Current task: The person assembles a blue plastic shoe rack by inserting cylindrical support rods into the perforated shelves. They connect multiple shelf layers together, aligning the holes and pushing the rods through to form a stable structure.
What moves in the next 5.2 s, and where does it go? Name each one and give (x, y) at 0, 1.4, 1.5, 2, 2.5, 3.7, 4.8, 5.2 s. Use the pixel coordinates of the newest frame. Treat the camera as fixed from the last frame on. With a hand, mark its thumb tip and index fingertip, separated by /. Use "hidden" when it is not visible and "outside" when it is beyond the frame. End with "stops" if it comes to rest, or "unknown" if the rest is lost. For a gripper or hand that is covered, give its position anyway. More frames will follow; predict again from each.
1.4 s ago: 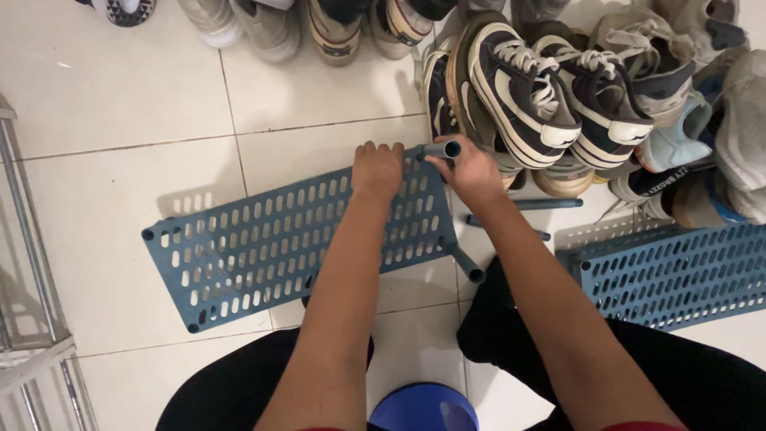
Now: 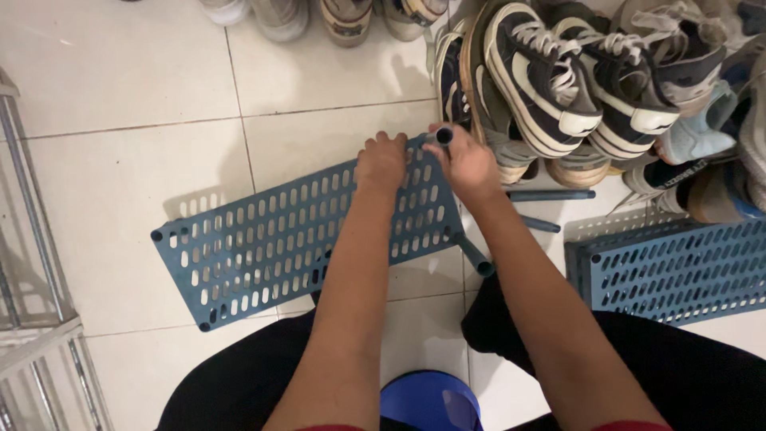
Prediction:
blue perforated shelf: (305, 237) (305, 237) (300, 236) (302, 232) (294, 233) (306, 262) (279, 299) (277, 277)
blue support rod: (437, 139) (435, 139) (436, 136) (433, 138) (444, 172) stops
blue support rod: (551, 195) (551, 195) (551, 195) (551, 195) (551, 195) (641, 150) (176, 329) (144, 344)
left hand: (409, 155)/(399, 143) (406, 152)/(395, 142) (407, 152)/(394, 141) (406, 152)/(395, 146) (394, 156)/(393, 140) (369, 280)/(363, 249) (207, 336)/(174, 320) (227, 303)/(199, 288)
right hand: (427, 145)/(437, 128) (424, 147)/(438, 129) (421, 140)/(436, 124) (427, 145)/(432, 127) (459, 167)/(471, 155) (603, 177)/(663, 144) (183, 329)/(193, 304) (157, 342)/(154, 325)

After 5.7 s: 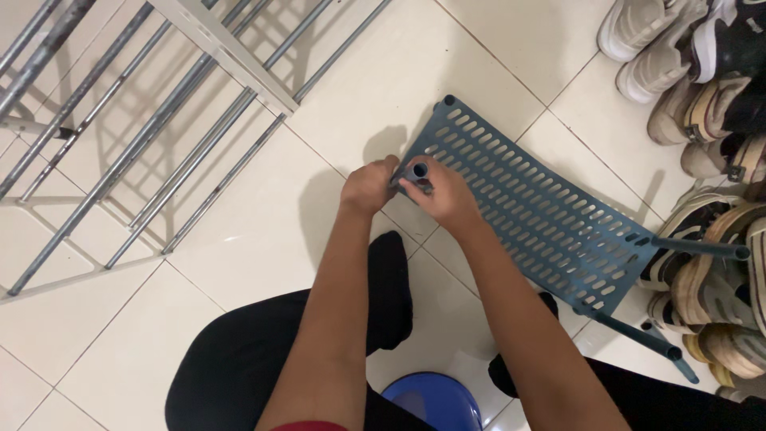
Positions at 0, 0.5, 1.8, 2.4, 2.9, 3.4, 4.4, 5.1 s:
blue perforated shelf: (527, 213) (530, 210) (522, 220) (524, 218) (518, 221) (521, 222) (511, 222) (503, 185)
blue support rod: (412, 175) (402, 179) (407, 183) (403, 183) (399, 182) (400, 183) (381, 183) (381, 183)
left hand: (394, 190)/(391, 169) (398, 192)/(398, 169) (393, 185)/(388, 175) (392, 187)/(387, 168) (388, 188)/(395, 165) (393, 193)/(396, 169) (390, 190)/(386, 177) (382, 186)/(361, 179)
right hand: (402, 181)/(409, 168) (398, 188)/(396, 166) (393, 187)/(405, 171) (396, 185)/(403, 171) (390, 190)/(394, 164) (389, 188)/(401, 175) (433, 225)/(457, 189) (500, 236)/(495, 215)

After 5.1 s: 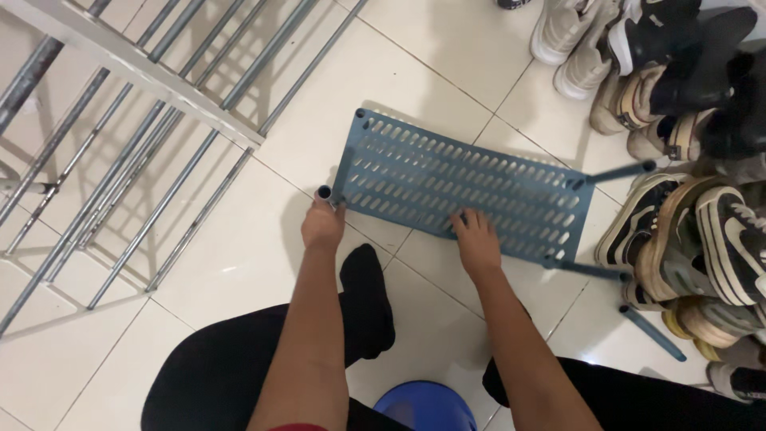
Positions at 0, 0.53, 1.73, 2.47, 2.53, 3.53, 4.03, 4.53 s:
blue support rod: (652, 333) (652, 333) (670, 338) (643, 327) (646, 329) (706, 304) (541, 210) (453, 175)
left hand: (343, 206)/(324, 203) (489, 248)/(479, 232) (634, 328)/(643, 322) (625, 320)/(634, 304) (630, 322)/(639, 306) (762, 339)/outside (550, 249)/(538, 226) (396, 149)/(393, 130)
right hand: (463, 236)/(455, 217) (517, 249)/(524, 234) (672, 371)/(683, 361) (657, 352)/(677, 344) (659, 351)/(677, 347) (681, 325)/(694, 316) (544, 245)/(560, 221) (445, 191)/(457, 178)

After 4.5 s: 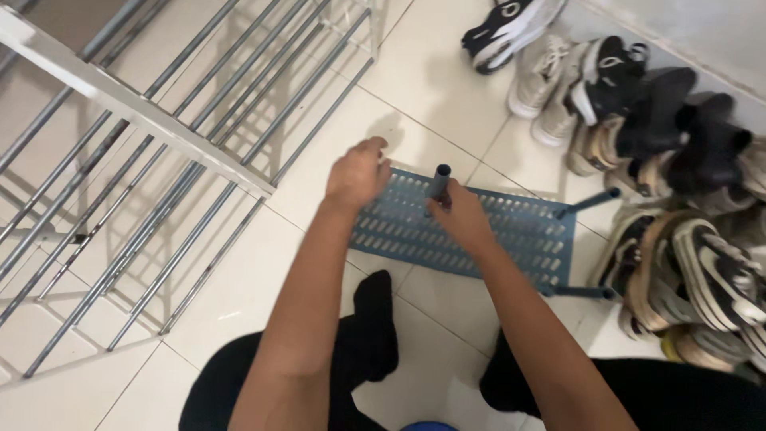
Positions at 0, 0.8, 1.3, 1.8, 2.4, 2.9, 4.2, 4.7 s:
blue perforated shelf: (452, 237) (468, 230) (466, 233) (469, 235) (465, 235) (466, 236) (446, 231) (457, 206)
blue support rod: (438, 189) (369, 139) (362, 152) (359, 146) stops
left hand: (385, 164)/(382, 148) (355, 179)/(351, 151) (352, 178)/(353, 148) (354, 179)/(348, 140) (352, 179)/(346, 137) (353, 179)/(352, 149) (353, 174)/(352, 163) (462, 234)/(471, 212)
right hand: (430, 202)/(441, 191) (363, 144)/(368, 132) (357, 158)/(364, 147) (354, 154)/(352, 138) (356, 154)/(353, 141) (356, 156)/(361, 144) (426, 200)/(438, 173) (510, 239)/(527, 213)

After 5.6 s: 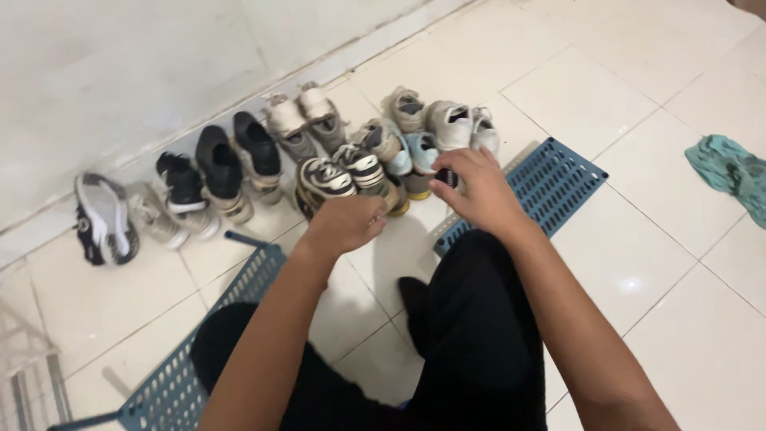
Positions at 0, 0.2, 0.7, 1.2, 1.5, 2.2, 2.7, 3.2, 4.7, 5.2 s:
blue perforated shelf: (539, 194) (539, 194) (521, 202) (524, 209) (525, 207) (517, 213) (510, 211) (516, 208) (529, 222) (552, 238)
blue perforated shelf: hidden hidden hidden hidden hidden hidden hidden hidden (460, 214) (492, 240)
left hand: (385, 223)/(382, 212) (417, 217)/(415, 207) (447, 236)/(434, 223) (446, 242)/(434, 240) (449, 240)/(438, 238) (439, 236)/(430, 232) (431, 236)/(423, 232) (451, 218)/(434, 219) (461, 226)/(446, 223) (489, 266)/(480, 260)
right hand: (434, 187)/(437, 169) (475, 190)/(482, 178) (512, 239)/(536, 235) (510, 258)/(537, 257) (517, 256)/(546, 255) (510, 256)/(516, 258) (499, 257)/(509, 255) (523, 236)/(518, 251) (556, 247)/(550, 261) (579, 244)/(596, 250)

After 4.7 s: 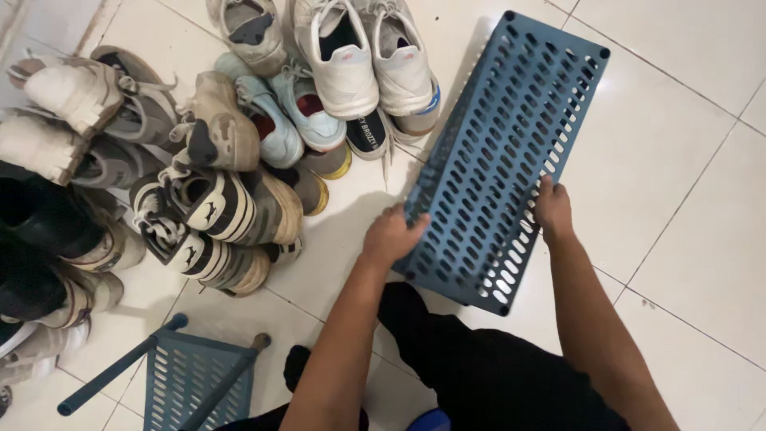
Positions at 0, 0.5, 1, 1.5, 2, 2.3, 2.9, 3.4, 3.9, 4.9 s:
blue perforated shelf: (509, 162) (547, 179) (568, 196) (558, 237) (545, 241) (547, 241) (557, 234) (573, 242) (571, 244) (609, 128)
blue perforated shelf: (421, 210) (478, 233) (494, 265) (493, 288) (486, 286) (489, 282) (496, 271) (503, 261) stops
left hand: (428, 218)/(403, 210) (485, 270)/(466, 250) (472, 159)/(463, 146) (458, 174)/(454, 122) (460, 192)/(455, 142) (459, 166)/(456, 143) (455, 182)/(446, 156) (506, 205)/(494, 149) (510, 161)/(486, 163) (359, 148)/(376, 132)
right hand: (547, 176)/(541, 189) (580, 170)/(601, 167) (498, 164)/(519, 126) (464, 173)/(483, 138) (458, 172)/(474, 137) (458, 175)/(470, 141) (473, 177)/(489, 147) (489, 194)/(503, 152) (580, 252)/(631, 216) (610, 206)/(617, 180)

